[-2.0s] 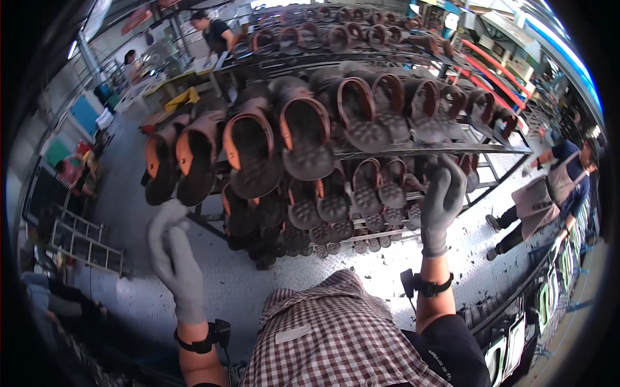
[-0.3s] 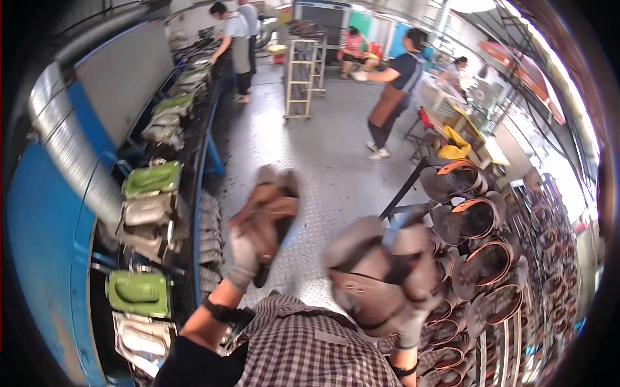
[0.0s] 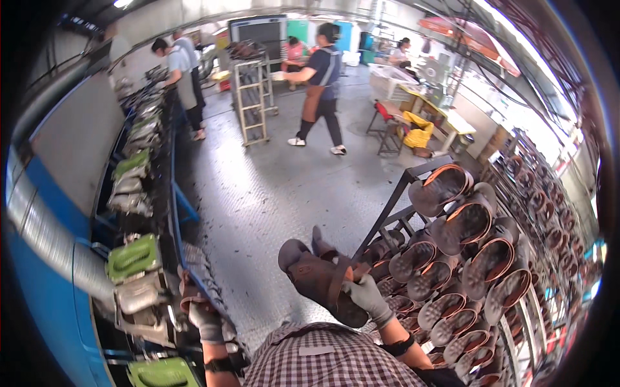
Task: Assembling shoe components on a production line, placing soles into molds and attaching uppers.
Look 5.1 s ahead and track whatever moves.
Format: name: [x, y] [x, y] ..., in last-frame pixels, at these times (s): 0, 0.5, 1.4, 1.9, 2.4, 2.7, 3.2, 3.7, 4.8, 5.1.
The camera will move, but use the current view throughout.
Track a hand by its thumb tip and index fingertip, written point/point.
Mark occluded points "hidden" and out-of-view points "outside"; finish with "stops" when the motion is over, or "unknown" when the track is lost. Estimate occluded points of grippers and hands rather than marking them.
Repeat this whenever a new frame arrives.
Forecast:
brown sandal upper with blue insole: [189, 290] [175, 283] [174, 237] [155, 213] [132, 197] [128, 174] [122, 137] [116, 157] [119, 204] [124, 210]
brown sandal upper with blue insole: [200, 294] [183, 293] [182, 248] [163, 215] [141, 200] [137, 175] [131, 132] stops
brown sandal upper with blue insole: [318, 281] [296, 258] [277, 190] [251, 176] [202, 147] [168, 142] [139, 128] stops
brown sandal upper with blue insole: [336, 261] [308, 237] [287, 175] [256, 160] [202, 140] [172, 132] [141, 118] stops
left hand: [194, 295]/[201, 289] [174, 290]/[181, 287] [169, 251]/[175, 250] [154, 224]/[159, 225] [137, 203]/[136, 203] [131, 181]/[133, 184] [130, 135]/[132, 139] [127, 156]/[127, 159] [130, 210]/[124, 222] [119, 211]/[120, 223]
right hand: [341, 284]/[342, 285] [299, 248]/[298, 234] [276, 184]/[271, 184] [247, 180]/[246, 179] [208, 154]/[204, 146] [172, 139]/[175, 138] [143, 126]/[147, 124] [134, 155]/[132, 159] [127, 204]/[125, 205] [134, 208]/[131, 209]

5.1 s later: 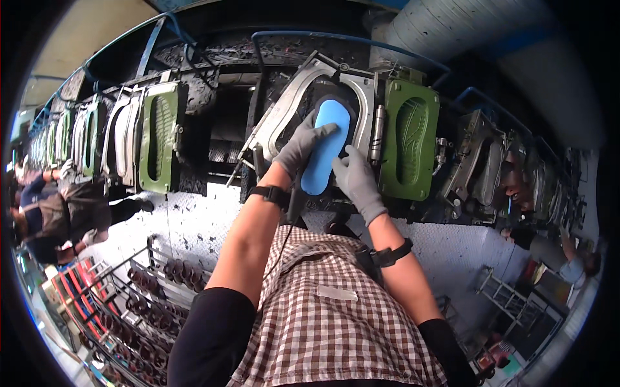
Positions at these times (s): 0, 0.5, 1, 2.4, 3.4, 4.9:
brown sandal upper with blue insole: [325, 143] [343, 122] [339, 115] stops
brown sandal upper with blue insole: [510, 179] [510, 179] [510, 179] [487, 187] [495, 177] [495, 177]
brown sandal upper with blue insole: [520, 189] [520, 189] [520, 189] [520, 189] [520, 189] [534, 186]
left hand: [337, 125]/[329, 112] [355, 102]/[337, 82] [359, 142]/[340, 118] [484, 191]/[476, 181] [505, 203]/[509, 181] [525, 196]/[520, 194]
right hand: [336, 159]/[350, 147] [360, 127]/[371, 109] [495, 198]/[501, 203] [485, 205]/[487, 192] [526, 213]/[537, 206] [532, 206]/[535, 197]

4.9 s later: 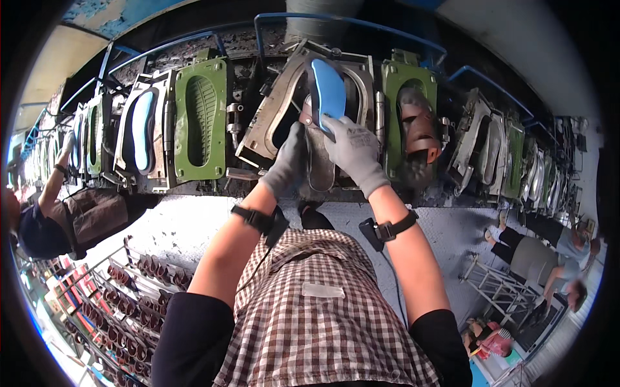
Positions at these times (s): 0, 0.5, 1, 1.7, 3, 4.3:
brown sandal upper with blue insole: [326, 97] [323, 144] [339, 112] stops
brown sandal upper with blue insole: [418, 131] [418, 131] [418, 131] [442, 136] [474, 155] [468, 142]
left hand: [297, 124]/[317, 124] [319, 122]/[310, 111] [342, 88]/[325, 73] [438, 139]/[435, 107] [482, 187]/[481, 181] [476, 184]/[465, 184]
right hand: [327, 139]/[324, 118] [335, 154]/[347, 135] [354, 119]/[361, 98] [452, 178]/[465, 164] [485, 190]/[485, 176] [505, 183]/[505, 182]

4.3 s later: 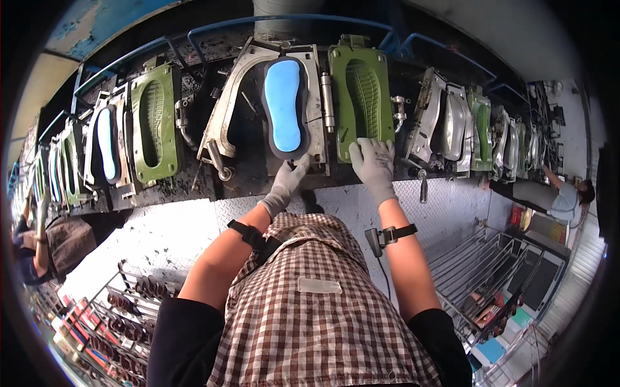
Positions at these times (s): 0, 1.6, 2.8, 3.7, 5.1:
brown sandal upper with blue insole: hidden outside outside [407, 210] [453, 133]
brown sandal upper with blue insole: hidden outside outside [402, 222] [507, 144]
brown sandal upper with blue insole: hidden outside outside [412, 303] [512, 158]
brown sandal upper with blue insole: hidden outside outside [407, 319] [519, 163]
left hand: [307, 157]/[303, 160] outside outside [396, 214]/[390, 213] [437, 158]/[432, 150]
right hand: [355, 145]/[361, 143] [160, 374]/[155, 377] [158, 380]/[169, 382] [405, 313]/[412, 310] [459, 165]/[456, 152]

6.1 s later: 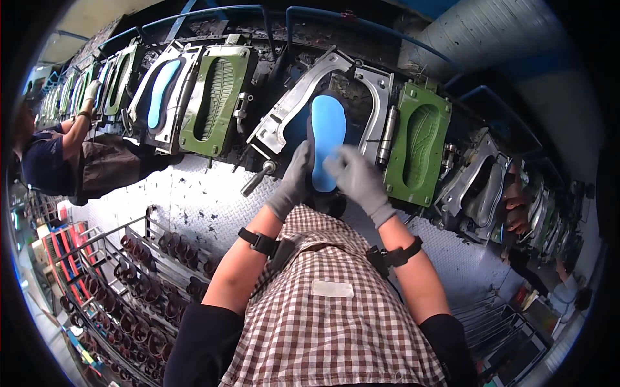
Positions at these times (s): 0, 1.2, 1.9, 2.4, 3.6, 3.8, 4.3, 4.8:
brown sandal upper with blue insole: [327, 140] [352, 116] [345, 114] stops
brown sandal upper with blue insole: [513, 196] [513, 196] [519, 188] [496, 191] [487, 193] [492, 197] [497, 198] [497, 198]
brown sandal upper with blue insole: [517, 215] [517, 215] [517, 215] [517, 215] [517, 215] [517, 215] [514, 215] [545, 228]
brown sandal upper with blue insole: [523, 224] [523, 224] [523, 224] [523, 224] [523, 224] [523, 224] [512, 216] [553, 234]
left hand: [325, 166]/[323, 145] [359, 137]/[343, 114] [481, 202]/[476, 194] [477, 217]/[473, 201] [490, 188]/[482, 181] [493, 192]/[483, 179] [503, 218]/[507, 195] [541, 239]/[543, 221]
right hand: [329, 166]/[336, 149] [496, 210]/[503, 213] [516, 214]/[520, 208] [490, 222]/[486, 207] [490, 202]/[498, 187] [493, 205]/[500, 190] [516, 227]/[519, 221] [539, 247]/[536, 241]

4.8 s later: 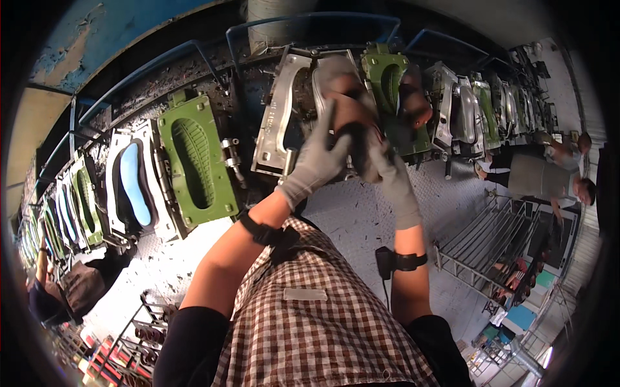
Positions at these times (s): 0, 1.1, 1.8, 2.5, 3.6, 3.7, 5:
brown sandal upper with blue insole: [349, 111] [334, 125] [341, 107] stops
brown sandal upper with blue insole: [415, 104] [415, 104] [415, 104] [443, 113] [469, 127] [469, 126] [470, 118]
left hand: [351, 139]/[333, 103] [341, 150]/[320, 133] [340, 87]/[319, 72] [427, 117]/[419, 108] [464, 173]/[466, 164] [462, 173]/[465, 164] [454, 170]/[442, 161]
right hand: [389, 149]/[383, 142] [340, 163]/[339, 150] [355, 112]/[356, 91] [448, 136]/[451, 128] [469, 159]/[465, 152] [470, 157]/[466, 151] [467, 151]/[461, 141]

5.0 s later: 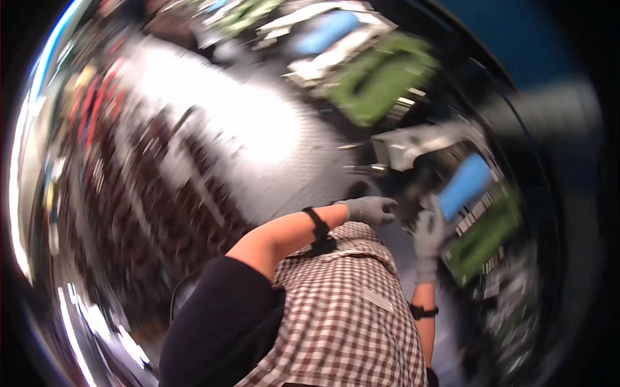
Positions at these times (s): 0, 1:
left hand: [392, 218]/[395, 204] [248, 238]/[253, 240]
right hand: [424, 213]/[429, 199] [240, 205]/[238, 200]

